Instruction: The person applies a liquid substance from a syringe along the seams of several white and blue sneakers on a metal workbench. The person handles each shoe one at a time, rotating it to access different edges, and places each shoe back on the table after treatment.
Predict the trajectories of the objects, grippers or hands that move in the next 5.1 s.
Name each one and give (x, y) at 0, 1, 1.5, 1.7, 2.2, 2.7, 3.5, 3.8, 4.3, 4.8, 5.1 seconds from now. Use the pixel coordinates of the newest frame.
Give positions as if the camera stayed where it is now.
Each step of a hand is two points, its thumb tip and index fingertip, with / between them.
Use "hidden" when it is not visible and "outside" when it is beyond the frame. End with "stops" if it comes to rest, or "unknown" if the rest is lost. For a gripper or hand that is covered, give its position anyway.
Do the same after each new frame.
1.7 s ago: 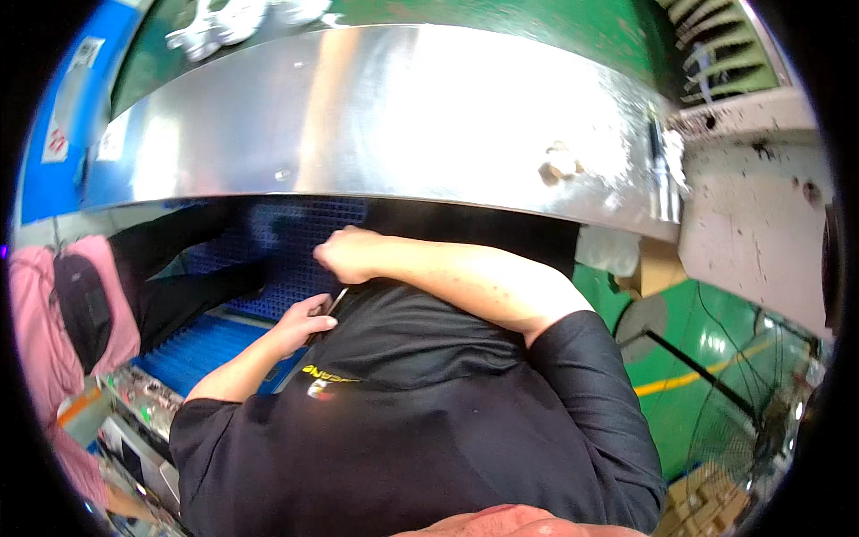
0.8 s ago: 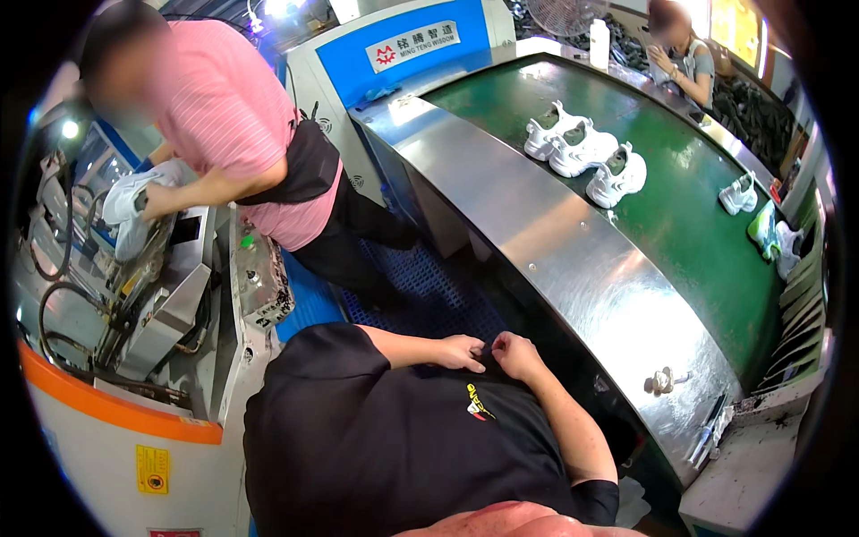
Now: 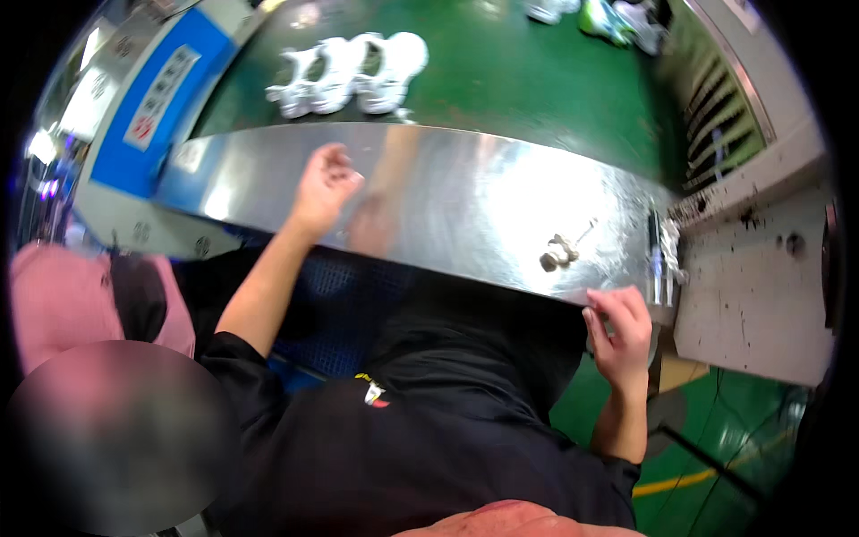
clear syringe with padded plunger: (566, 247) (609, 289) (613, 323) (624, 303) (565, 147) (514, 127) (519, 133) (533, 146) (543, 161) (546, 182) (550, 199)
white sneaker on green last: (391, 71) (419, 120) (469, 180) (483, 182) (469, 163) (452, 165) (457, 163) (461, 162) (468, 167) (466, 171) (470, 181)
left hand: (366, 184)/(352, 154) (381, 127)/(373, 101) (458, 117)/(454, 127) (487, 116)/(475, 116) (458, 152)/(475, 114) (455, 175)/(478, 122) (452, 166)/(474, 121) (451, 158)/(466, 112) (444, 147)/(462, 112) (443, 136)/(467, 123) (439, 131)/(466, 126)
right hand: (590, 317)/(596, 302) (597, 336)/(600, 300) (601, 375)/(616, 342) (621, 371)/(637, 325) (672, 197)/(608, 158) (621, 125)/(550, 125) (615, 151)/(557, 145) (624, 181)/(570, 165) (631, 217)/(570, 183) (630, 253)/(568, 207) (624, 271)/(568, 229)

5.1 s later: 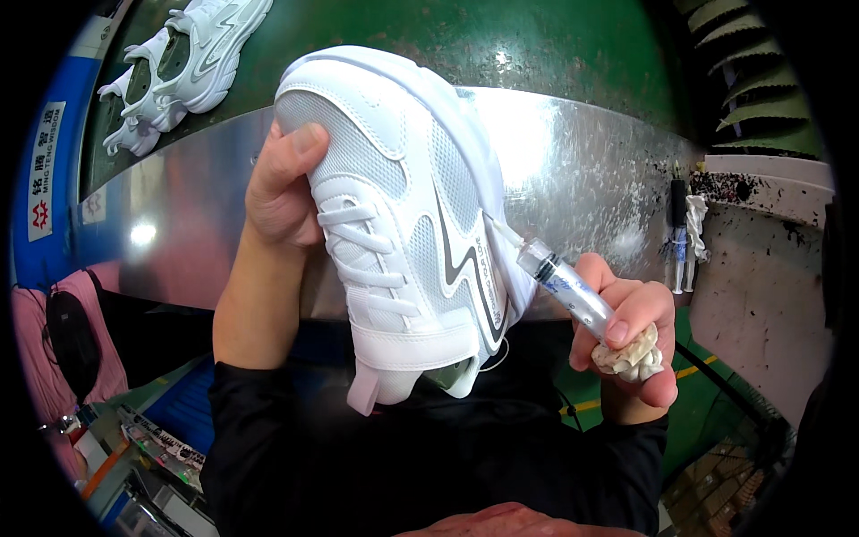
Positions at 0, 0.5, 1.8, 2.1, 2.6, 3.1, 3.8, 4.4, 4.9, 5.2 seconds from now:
clear syringe with padded plunger: (578, 298) (573, 338) (558, 338) (548, 330) (526, 328) (512, 340) (640, 297) (585, 257) (553, 244) (549, 254)
white sneaker on green last: (400, 222) (407, 225) (382, 236) (361, 240) (331, 252) (323, 256) (382, 270) (389, 280) stops
left hand: (312, 131)/(363, 92) (306, 103)/(369, 81) (279, 127)/(337, 115) (254, 183)/(297, 167) (227, 254)/(235, 230) (224, 286)/(238, 257) (378, 400)/(407, 333) (367, 399)/(381, 322) (353, 395)/(371, 319) (350, 395)/(374, 325)
right hand: (674, 424)/(605, 339) (647, 437)/(596, 373) (605, 427)/(570, 372) (586, 421)/(558, 362) (553, 422)/(540, 362) (531, 431)/(523, 375) (646, 365)/(644, 296) (711, 315)/(626, 271) (678, 295)/(585, 260) (661, 358)/(569, 278)

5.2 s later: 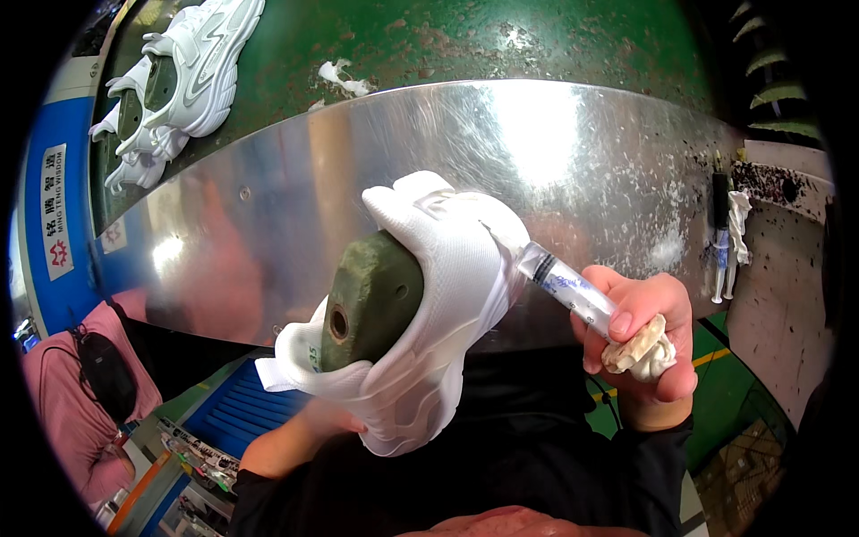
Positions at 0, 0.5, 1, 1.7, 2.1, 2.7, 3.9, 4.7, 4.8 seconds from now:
clear syringe with padded plunger: (585, 299) (578, 336) (553, 372) (577, 457) (616, 483) (634, 472) (648, 256) (656, 250) (656, 246)
white sneaker on green last: (409, 306) (411, 306) (422, 311) (423, 335) (451, 346) (515, 356) (436, 268) outside outside
white sneaker on green last: (204, 67) (204, 67) (204, 67) (204, 67) (204, 67) (204, 67) (204, 67) (246, 24) (246, 22)
left hand: (380, 424)/(401, 346) (399, 433)/(410, 360) (429, 440)/(458, 362) (476, 438)/(510, 384) (510, 416)/(548, 374) (570, 390)/(607, 350) (394, 374)/(405, 267) (261, 54)/(208, 35) (256, 46)/(208, 27)
right hand: (692, 422)/(605, 326) (636, 477)/(595, 382) (572, 507)/(560, 426) outside/(572, 496) outside/(606, 524) outside/(609, 510) (602, 304)/(635, 277) (603, 291)/(637, 260) (604, 289)/(637, 259)

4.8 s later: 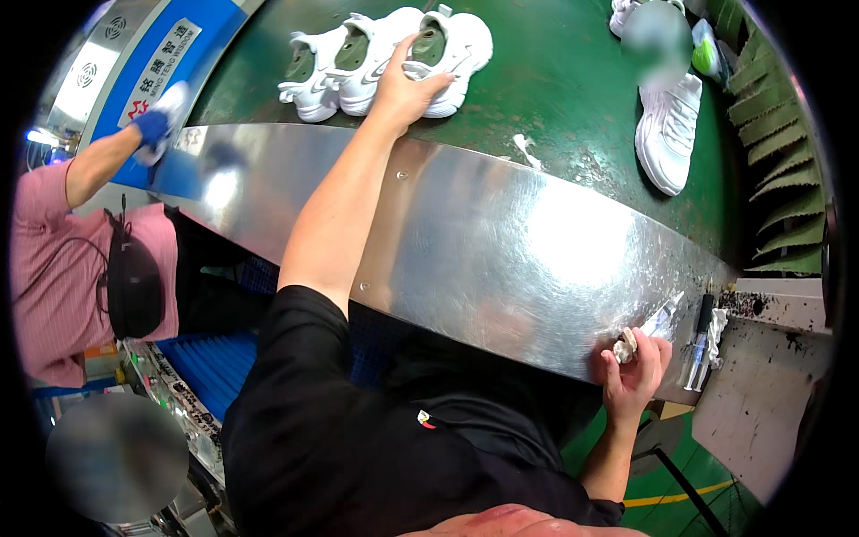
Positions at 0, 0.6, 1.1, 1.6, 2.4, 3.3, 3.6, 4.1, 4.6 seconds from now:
clear syringe with padded plunger: (650, 326) (656, 367) (655, 392) (676, 341) (635, 314) (616, 321) (600, 331) (581, 374) (571, 384)
white sneaker on green last: (450, 59) (512, 235) (533, 243) (522, 263) (517, 292) (503, 252) (499, 248) (493, 255) (483, 264)
left hand: (451, 81)/(421, 41) (442, 281)/(431, 179) (553, 158)/(529, 142) (500, 225)/(530, 149) (493, 276)/(532, 178) (477, 182)/(513, 152) (470, 164)/(503, 149) (456, 140)/(504, 143) (461, 132)/(499, 138)
right hand: (604, 352)/(635, 331) (622, 395)/(649, 367) (644, 434)/(659, 394) (730, 473)/(709, 377) (724, 452)/(679, 341) (664, 440)/(630, 352) (645, 438)/(611, 361) (616, 467)/(589, 405) (591, 471)/(576, 414)

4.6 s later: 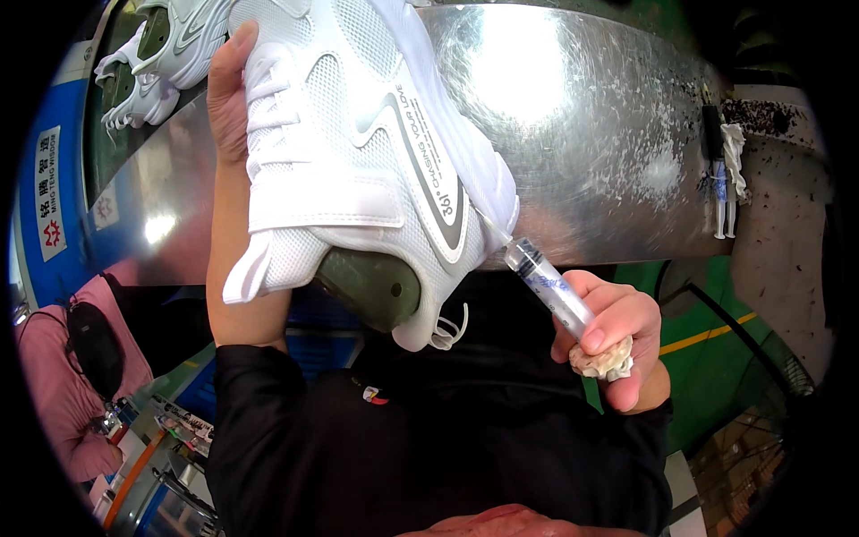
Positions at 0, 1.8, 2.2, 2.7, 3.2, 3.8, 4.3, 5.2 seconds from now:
clear syringe with padded plunger: (558, 297) (501, 263) (490, 285) (477, 305) (495, 345) (573, 424) (629, 424) (602, 366)
white sneaker on green last: (362, 168) (363, 224) (360, 220) (350, 229) (353, 230) (388, 240) (452, 225) (462, 165)
left hand: (240, 36)/(299, 8) (316, 352)/(333, 279) (346, 363)/(370, 275) (382, 376)/(418, 283) (380, 372)/(424, 298) (449, 371)/(480, 326) (536, 316)/(576, 265) (580, 265)/(611, 239)
right hand: (623, 425)/(579, 345) (509, 385)/(506, 314) (505, 417)/(495, 345) (492, 437)/(483, 367) (526, 466)/(502, 398) outside/(571, 485) (577, 520)/(601, 476) (557, 398)/(569, 399)

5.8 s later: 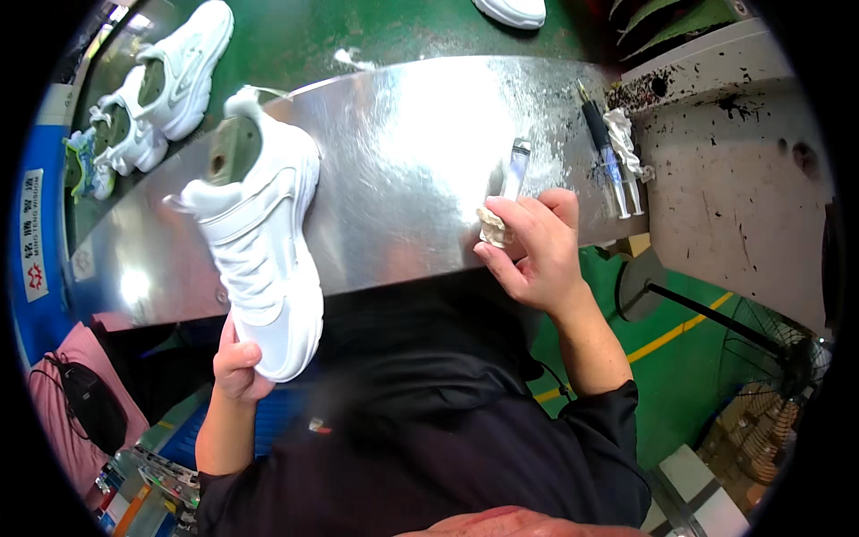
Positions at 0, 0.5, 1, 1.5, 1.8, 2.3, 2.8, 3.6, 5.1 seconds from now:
clear syringe with padded plunger: (511, 184) (518, 179) (521, 175) (561, 200) (573, 219) (507, 176) (244, 152) (324, 162) (432, 309)
white sneaker on green last: (262, 235) outside outside outside outside outside outside outside hidden
white sneaker on green last: (185, 70) (185, 70) (199, 53) (266, 165) (323, 141) (255, 193) (222, 229) (229, 214) (291, 225)
left hand: (255, 340)/(277, 274) (316, 72)/(310, 63) (219, 72)/(178, 55) (284, 243)/(230, 160) (269, 82)/(270, 95) (204, 141)/(234, 77) (200, 230)/(217, 108) (198, 195)/(211, 104) (190, 125)/(239, 98)
right hand: (489, 245)/(497, 206) (490, 229)/(501, 189) (497, 217)/(507, 182) (556, 232)/(565, 197) (581, 246)/(582, 208) (634, 365)/(557, 192) unknown

